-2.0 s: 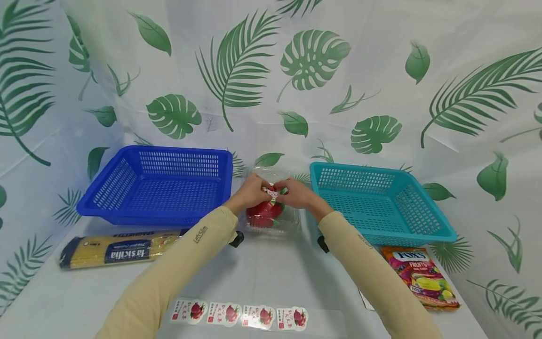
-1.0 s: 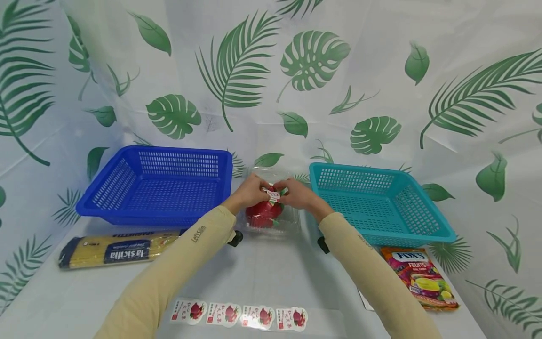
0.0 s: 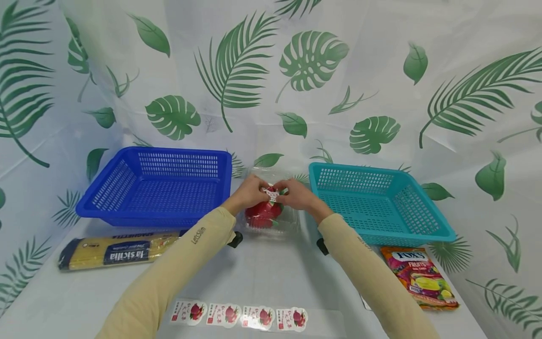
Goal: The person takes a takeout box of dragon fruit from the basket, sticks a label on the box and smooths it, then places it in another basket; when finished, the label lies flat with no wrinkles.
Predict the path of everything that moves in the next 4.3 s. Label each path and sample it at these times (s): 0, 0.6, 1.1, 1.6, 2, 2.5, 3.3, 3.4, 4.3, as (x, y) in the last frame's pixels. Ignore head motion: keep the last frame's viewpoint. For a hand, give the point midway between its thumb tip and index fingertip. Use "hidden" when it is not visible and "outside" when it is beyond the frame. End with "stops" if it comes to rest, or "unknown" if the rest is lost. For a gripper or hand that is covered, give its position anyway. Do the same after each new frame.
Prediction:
left hand: (278, 193) (273, 183) (268, 188) (264, 196) stops
right hand: (283, 194) (290, 189) (297, 192) (299, 197) stops

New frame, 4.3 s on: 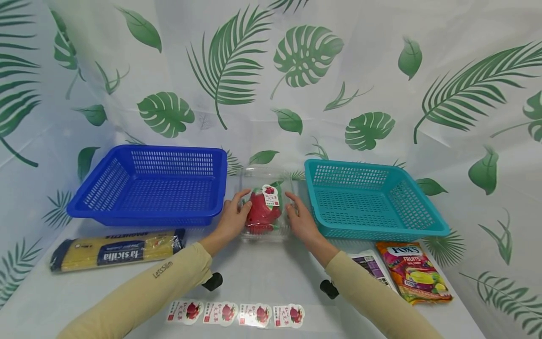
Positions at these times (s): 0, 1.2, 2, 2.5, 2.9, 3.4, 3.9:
clear plastic box of dragon fruit: (266, 207) (267, 206) (269, 189) (274, 186) (276, 181) (279, 183) (282, 182)
white dragon fruit label sticker: (271, 196) (271, 194) (275, 177) (280, 173) (282, 170) (286, 172) (288, 169)
left hand: (259, 196) (259, 194) (263, 177) (266, 171) (268, 167) (273, 169) (275, 167)

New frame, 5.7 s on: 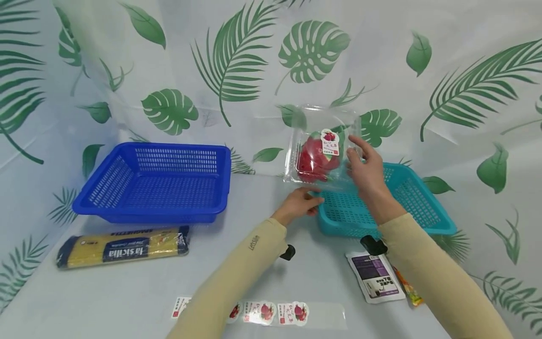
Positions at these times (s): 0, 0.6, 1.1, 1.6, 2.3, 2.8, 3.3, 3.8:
clear plastic box of dragon fruit: (323, 152) (356, 170) (372, 194) (367, 198) stops
white dragon fruit label sticker: (330, 142) (362, 158) (376, 181) (369, 187) (369, 191) stops
right hand: (359, 142) (391, 154) (403, 175) (395, 181) (390, 193) (394, 193) (396, 195) (398, 195)

